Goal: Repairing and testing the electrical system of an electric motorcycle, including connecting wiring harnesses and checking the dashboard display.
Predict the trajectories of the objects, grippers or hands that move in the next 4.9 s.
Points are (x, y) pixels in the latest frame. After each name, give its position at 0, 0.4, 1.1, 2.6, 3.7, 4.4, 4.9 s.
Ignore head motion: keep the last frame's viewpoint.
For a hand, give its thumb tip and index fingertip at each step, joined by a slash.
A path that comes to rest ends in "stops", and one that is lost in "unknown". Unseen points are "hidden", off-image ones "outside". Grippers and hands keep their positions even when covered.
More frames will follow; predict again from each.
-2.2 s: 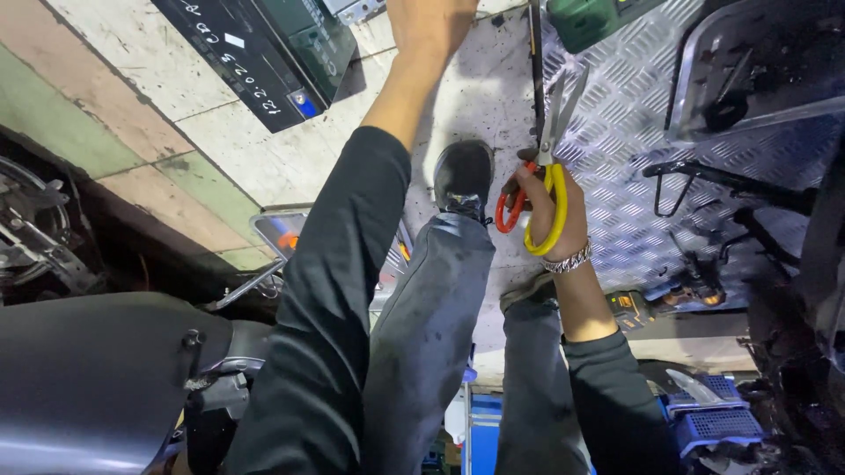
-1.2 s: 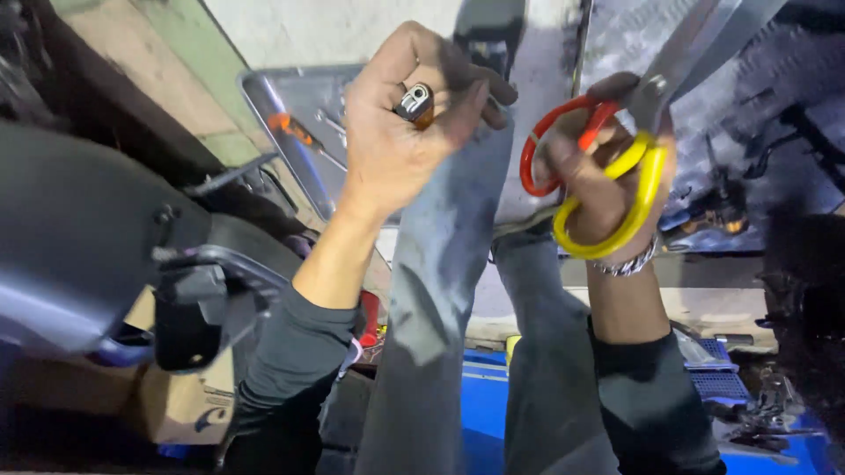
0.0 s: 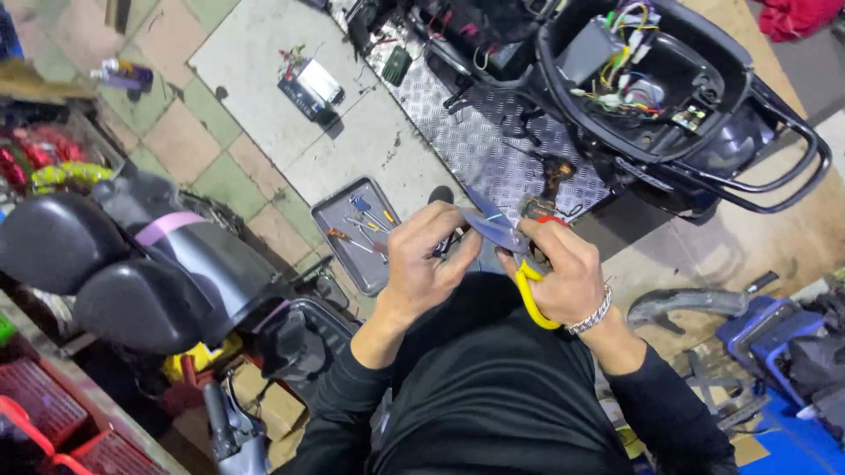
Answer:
scissors with red and yellow handles: (523, 251) (544, 241) (523, 234) (522, 213) (510, 232) (571, 257) (556, 262)
orange lighter: (446, 243) (459, 211) (454, 193) (444, 168) hidden (488, 218) (484, 195)
short green wire: (491, 218) (514, 218) (438, 214) (455, 204) (478, 219) (519, 234) (532, 199)
left hand: (481, 223)/(479, 226) (504, 220)/(496, 220) (500, 190)/(493, 195) (487, 154)/(490, 171) (477, 213)/(479, 197) (516, 231)/(516, 227) (525, 203)/(527, 197)
right hand: (503, 250)/(517, 226) (525, 242)/(542, 220) (500, 233)/(516, 211) (498, 219)/(501, 226) (481, 225)/(499, 206) (533, 242)/(555, 232) (532, 245)/(547, 236)

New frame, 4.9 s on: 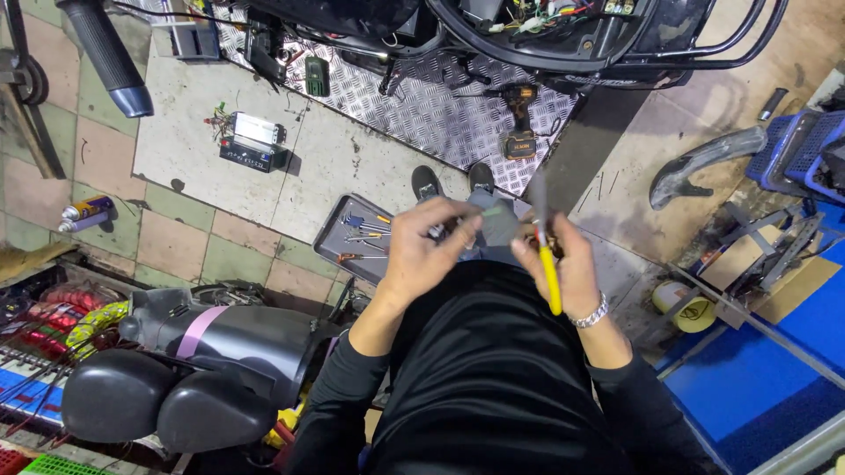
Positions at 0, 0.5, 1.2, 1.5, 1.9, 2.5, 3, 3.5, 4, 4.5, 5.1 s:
scissors with red and yellow handles: (544, 245) (512, 248) (504, 251) (501, 249) (498, 254) (475, 266) (466, 256) (458, 259) (463, 247) (481, 203) (462, 244)
orange lighter: (441, 231) (434, 224) (426, 232) (426, 229) (415, 225) (414, 244) (383, 222) (393, 227) (397, 213) (406, 177) (399, 215)
short green wire: (488, 212) (486, 199) (476, 206) (474, 208) (441, 265) (438, 263) (420, 246) (416, 212) (420, 197) (442, 149) hidden
left hand: (483, 219)/(483, 214) (480, 207)/(475, 203) (469, 213)/(463, 210) (466, 216)/(460, 218) (452, 234)/(449, 232) (442, 225)/(446, 224) (437, 210)/(433, 216) (448, 230)/(401, 234) (451, 216)/(393, 223) (441, 154)/(440, 173) (454, 218)/(393, 224)
right hand: (514, 240)/(524, 222) (492, 248)/(514, 219) (488, 243)/(507, 221) (488, 241)/(505, 223) (487, 242)/(501, 225) (464, 252)/(471, 239) (453, 247)/(468, 219) (449, 252)/(454, 238) (450, 243)/(461, 233) (459, 210)/(469, 202) (449, 240)/(454, 222)

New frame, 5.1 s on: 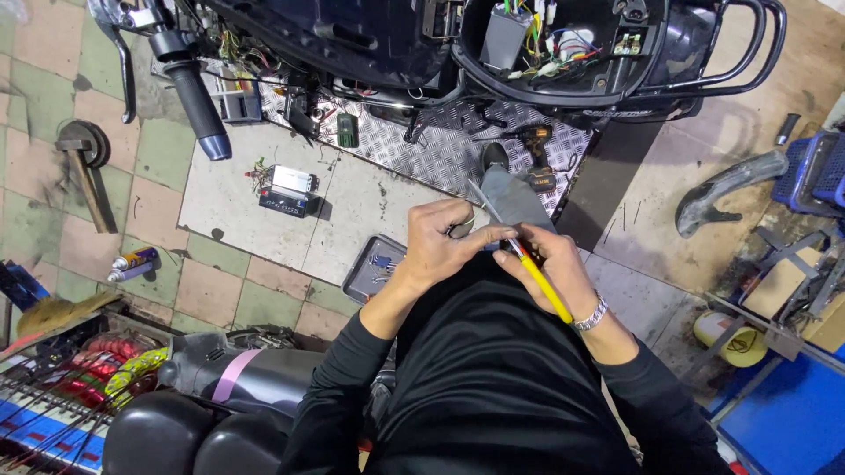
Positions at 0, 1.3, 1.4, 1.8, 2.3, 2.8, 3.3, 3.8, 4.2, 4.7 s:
scissors with red and yellow handles: (520, 251) (665, 33) (668, 22) (646, 68) (725, 27) (653, 34) (671, 32) stops
orange lighter: (457, 230) (584, 31) (584, 16) outside outside outside outside (577, 12) (557, 22) (529, 37)
short green wire: hidden hidden hidden hidden outside outside outside (606, 44) (602, 64) (562, 70)
left hand: (509, 230)/(451, 239) (627, 24)/(622, 24) (632, 6)/(625, 8) outside outside outside outside (622, 19)/(614, 18) (601, 27)/(595, 31) (573, 38)/(565, 42)
right hand: (499, 256)/(502, 240) (654, 34)/(677, 22) (656, 28)/(671, 14) (643, 55)/(647, 43) outside/(737, 3) (655, 43)/(678, 27) (666, 47)/(703, 21) (604, 46)/(594, 48) (584, 44)/(584, 54) (552, 70)/(560, 78)

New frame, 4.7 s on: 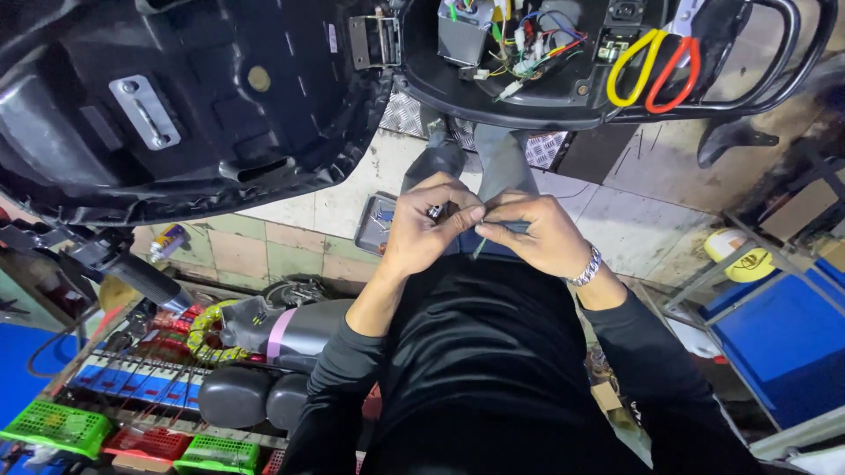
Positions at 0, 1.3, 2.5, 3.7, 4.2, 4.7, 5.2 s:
orange lighter: (438, 211) (438, 227) (488, 208) hidden outside (416, 3) (410, 8)
short green wire: (479, 239) (496, 215) (521, 203) (540, 27) outside outside outside
white wiring connector: hidden hidden hidden (477, 63) (477, 63) (477, 63) (461, 56)
left hand: (488, 210)/(480, 211) (487, 206)/(487, 205) (528, 183)/(524, 186) outside outside outside outside
right hand: (472, 228)/(483, 232) (503, 215)/(512, 200) (526, 193)/(530, 187) (531, 31)/(535, 26) outside (513, 2)/outside outside

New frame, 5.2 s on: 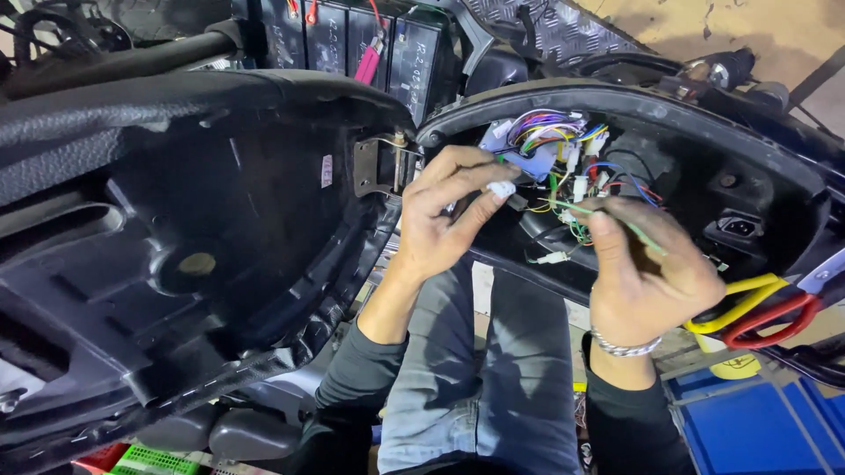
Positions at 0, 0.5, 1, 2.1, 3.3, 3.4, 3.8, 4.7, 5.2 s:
short green wire: (605, 218) (566, 230) (557, 227) (541, 214) (561, 207) (560, 207) (550, 196) (525, 193) (524, 193)
white wiring connector: (502, 190) (510, 200) (508, 196) (513, 195) (519, 200) (520, 200) (509, 192) (509, 189) (516, 193)
right hand: (592, 202)/(606, 202) (548, 210)/(565, 217) (545, 208)/(556, 213) (532, 200)/(544, 199) (524, 193)/(553, 175) (522, 188)/(552, 175) (548, 193)/(566, 171) (540, 194)/(532, 191) (536, 194)/(529, 194)

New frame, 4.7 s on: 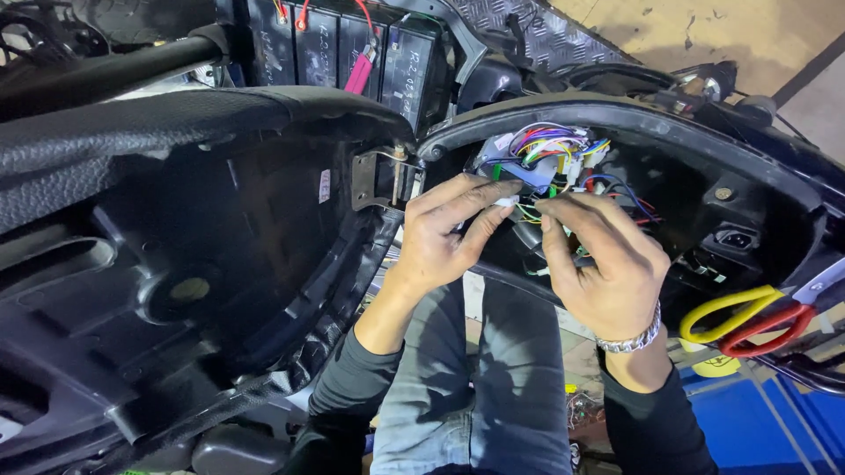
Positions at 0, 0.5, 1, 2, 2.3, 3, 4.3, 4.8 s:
short green wire: (533, 211) (532, 211) (549, 222) (546, 226) (549, 261) hidden hidden hidden
left hand: (515, 203)/(521, 191) (511, 205)/(519, 192) (511, 205)/(521, 194) (513, 209)/(516, 191) (514, 251)/(501, 207) outside outside outside
right hand: (549, 212)/(541, 209) (544, 212)/(538, 213) (535, 204)/(532, 203) (528, 210)/(531, 187) (528, 285)/(544, 208) unknown

